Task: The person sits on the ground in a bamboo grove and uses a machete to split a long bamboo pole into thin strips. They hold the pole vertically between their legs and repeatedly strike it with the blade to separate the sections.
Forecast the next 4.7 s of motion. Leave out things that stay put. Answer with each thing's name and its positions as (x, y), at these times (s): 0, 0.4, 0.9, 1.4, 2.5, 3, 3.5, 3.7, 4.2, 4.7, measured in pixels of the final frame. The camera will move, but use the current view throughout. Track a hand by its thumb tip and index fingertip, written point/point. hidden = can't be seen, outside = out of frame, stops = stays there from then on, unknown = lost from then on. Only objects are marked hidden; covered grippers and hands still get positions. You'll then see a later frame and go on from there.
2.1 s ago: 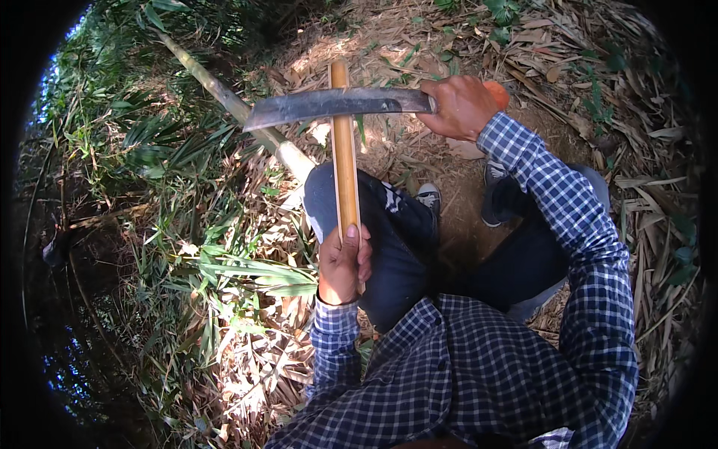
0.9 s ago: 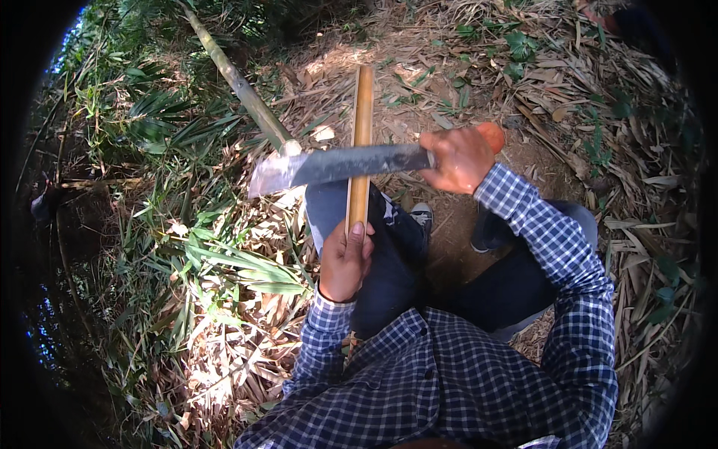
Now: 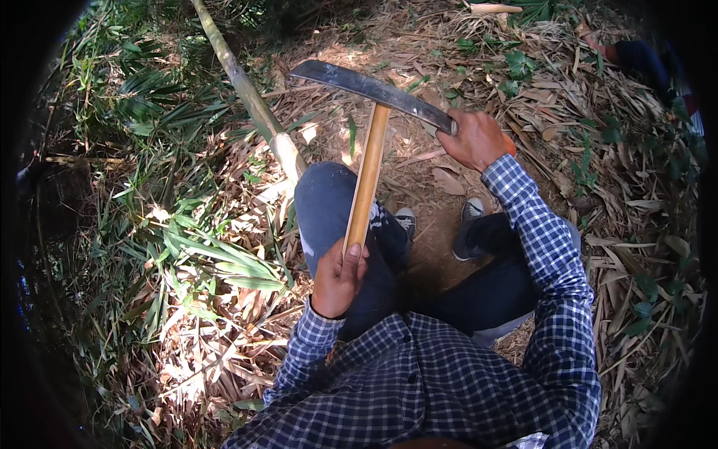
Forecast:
machete with orange handle: (398, 100) (400, 94) (363, 183) (375, 150) (371, 146) (367, 177) (414, 85) (365, 164) (375, 168) (405, 100)
split bamboo strip: (366, 186) (358, 180) (356, 160) (354, 179) (352, 178) (353, 160) (355, 192) (347, 185) (351, 191) (348, 192)
left hand: (354, 243)/(363, 253) (351, 229)/(366, 235) (355, 218)/(367, 218) (353, 229)/(364, 226) (346, 228)/(357, 223) (348, 232)/(353, 219) (350, 247)/(358, 233) (347, 221)/(359, 210) (352, 234)/(362, 224) (346, 246)/(359, 242)
right hand: (437, 140)/(446, 131) (438, 133)/(446, 125) (413, 184)/(422, 168) (421, 175)/(431, 158) (426, 163)/(435, 150) (419, 173)/(428, 159) (440, 130)/(452, 123) (416, 175)/(423, 160) (420, 171)/(428, 156) (437, 141)/(445, 132)

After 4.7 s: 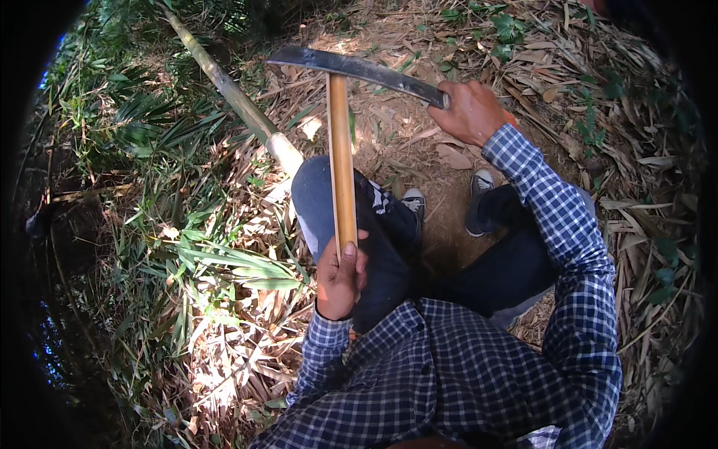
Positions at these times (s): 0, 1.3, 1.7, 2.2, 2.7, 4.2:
machete with orange handle: (388, 79) (368, 139) (373, 118) (366, 160) (372, 132) (361, 165)
split bamboo strip: (342, 183) (338, 181) (343, 185) (347, 190) (346, 197) (324, 146)
left hand: (347, 238)/(362, 232) (344, 229)/(360, 233) (350, 236)/(366, 242) (352, 236)/(366, 244) (353, 249)/(367, 257) (336, 192)/(353, 193)
right hand: (429, 116)/(437, 105) (422, 152)/(421, 132) (422, 134)/(427, 120) (419, 149)/(417, 132) (420, 141)/(423, 124) (411, 168)/(414, 149)

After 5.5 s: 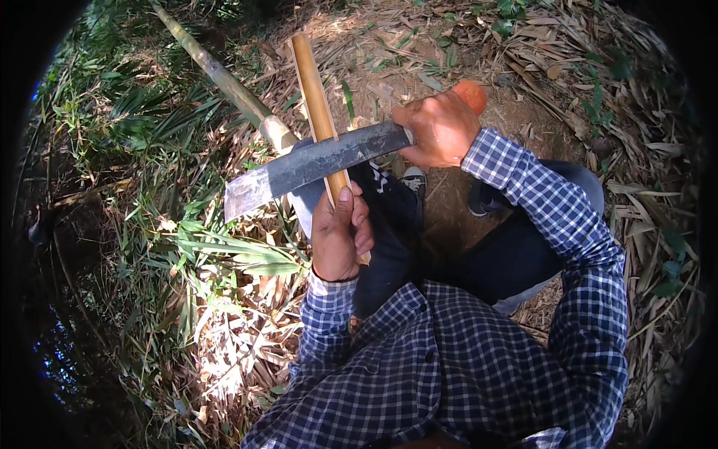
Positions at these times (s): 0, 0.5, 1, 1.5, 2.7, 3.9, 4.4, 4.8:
machete with orange handle: (355, 147) (353, 141) (353, 134) (361, 106) (357, 169) (355, 157) (360, 139) (359, 153)
split bamboo strip: (325, 135) (339, 170) (350, 169) (350, 173) (330, 154) (346, 185) (348, 177) (356, 181)
left hand: (342, 192)/(358, 193) (349, 202)/(366, 204) (360, 222)/(375, 227) (359, 233)/(374, 236) (342, 202)/(361, 204) (353, 221)/(372, 226) (357, 227)/(374, 233) (363, 234)/(381, 242)
right hand: (410, 155)/(409, 134) (406, 140)/(404, 121) (410, 132)/(414, 116) (415, 121)/(418, 106) (407, 167)/(405, 144) (407, 151)/(414, 133) (411, 145)/(414, 126) (409, 143)/(412, 126)

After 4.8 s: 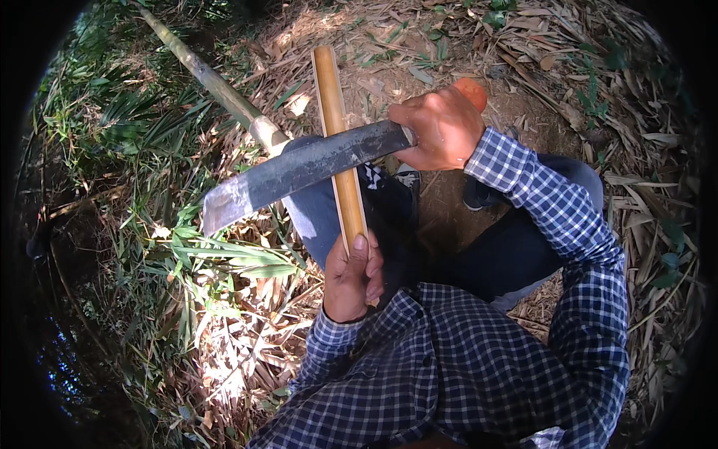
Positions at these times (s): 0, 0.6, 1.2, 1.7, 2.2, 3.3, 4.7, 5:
machete with orange handle: (348, 149) (347, 123) (361, 78) (344, 182) (346, 170) (347, 146) (360, 88) (405, 12)
split bamboo strip: (346, 180) (354, 181) (361, 186) (325, 155) (323, 152) (337, 179) (362, 181) (357, 193)
left hand: (355, 235)/(374, 242) (364, 246)/(382, 253) (368, 257)/(384, 265) (344, 213)/(362, 215) (342, 216)/(361, 218) (352, 236)/(371, 240) (370, 255)/(386, 265) (365, 265)/(380, 271)
right hand: (400, 137)/(402, 119) (404, 109)/(410, 96) (412, 84)/(420, 73) (391, 174)/(395, 149) (394, 158)/(395, 132) (398, 149)/(401, 124) (412, 105)/(418, 88) (439, 50)/(448, 41)

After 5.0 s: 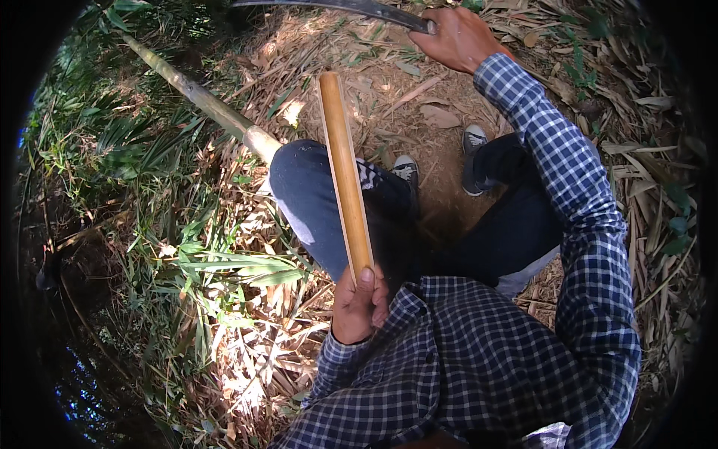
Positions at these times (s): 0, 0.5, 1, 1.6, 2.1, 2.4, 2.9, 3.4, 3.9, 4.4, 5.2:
machete with orange handle: (376, 10) (335, 192) (372, 171) (392, 152) (378, 112) (381, 99) (379, 126) (375, 118) (374, 67) (370, 90) (387, 162)
split bamboo strip: (348, 195) (297, 172) (343, 156) (362, 137) (363, 154) (365, 149) (362, 152) (354, 153) (356, 149) (359, 150) (368, 142)
left hand: (362, 265)/(378, 270) (315, 215)/(332, 213) (348, 206)/(367, 213) (362, 199)/(378, 211) (363, 201)/(381, 211) (363, 200)/(381, 211) (358, 202)/(373, 221) (353, 206)/(367, 222) (353, 204)/(369, 218) (358, 205)/(374, 216) (369, 202)/(384, 212)
right hand: (415, 43)/(424, 33) (379, 181)/(375, 152) (415, 167)/(428, 146) (446, 151)/(452, 131) (435, 135)/(448, 122) (432, 119)/(440, 106) (428, 124)/(436, 107) (424, 117)/(435, 105) (421, 94)/(434, 85) (429, 102)/(439, 92) (435, 141)/(446, 128)

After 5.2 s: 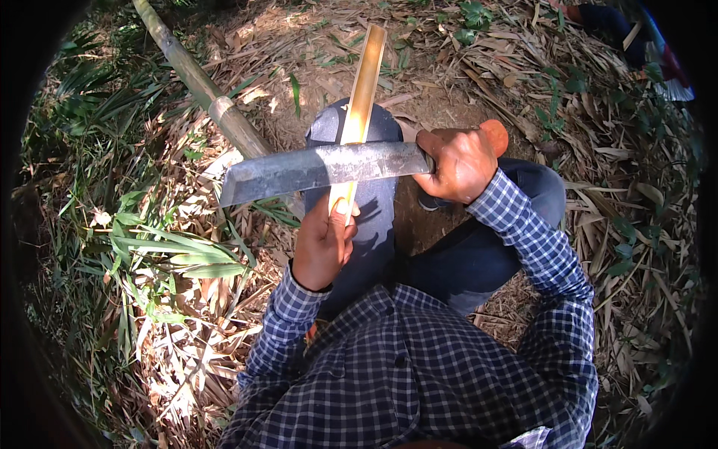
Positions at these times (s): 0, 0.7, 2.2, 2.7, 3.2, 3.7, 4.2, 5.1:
machete with orange handle: (365, 162) (372, 82) (358, 136) (364, 131) (364, 152) (373, 87) (387, 70) (368, 139)
split bamboo strip: (353, 137) (347, 145) (346, 160) (348, 156) (352, 130) (351, 147) (348, 142) (345, 163)
left hand: (344, 201)/(356, 214) (335, 203)/(349, 217) (341, 204)/(352, 216) (340, 206)/(354, 218) (339, 206)/(353, 219) (338, 204)/(351, 218) (341, 207)/(351, 221) (346, 217)/(338, 189)
right hand: (420, 151)/(433, 140) (424, 116)/(434, 105) (410, 150)/(426, 141) (422, 143)/(433, 129) (420, 140)/(432, 129) (429, 122)/(438, 111) (439, 94)/(449, 85) (426, 154)/(437, 139)

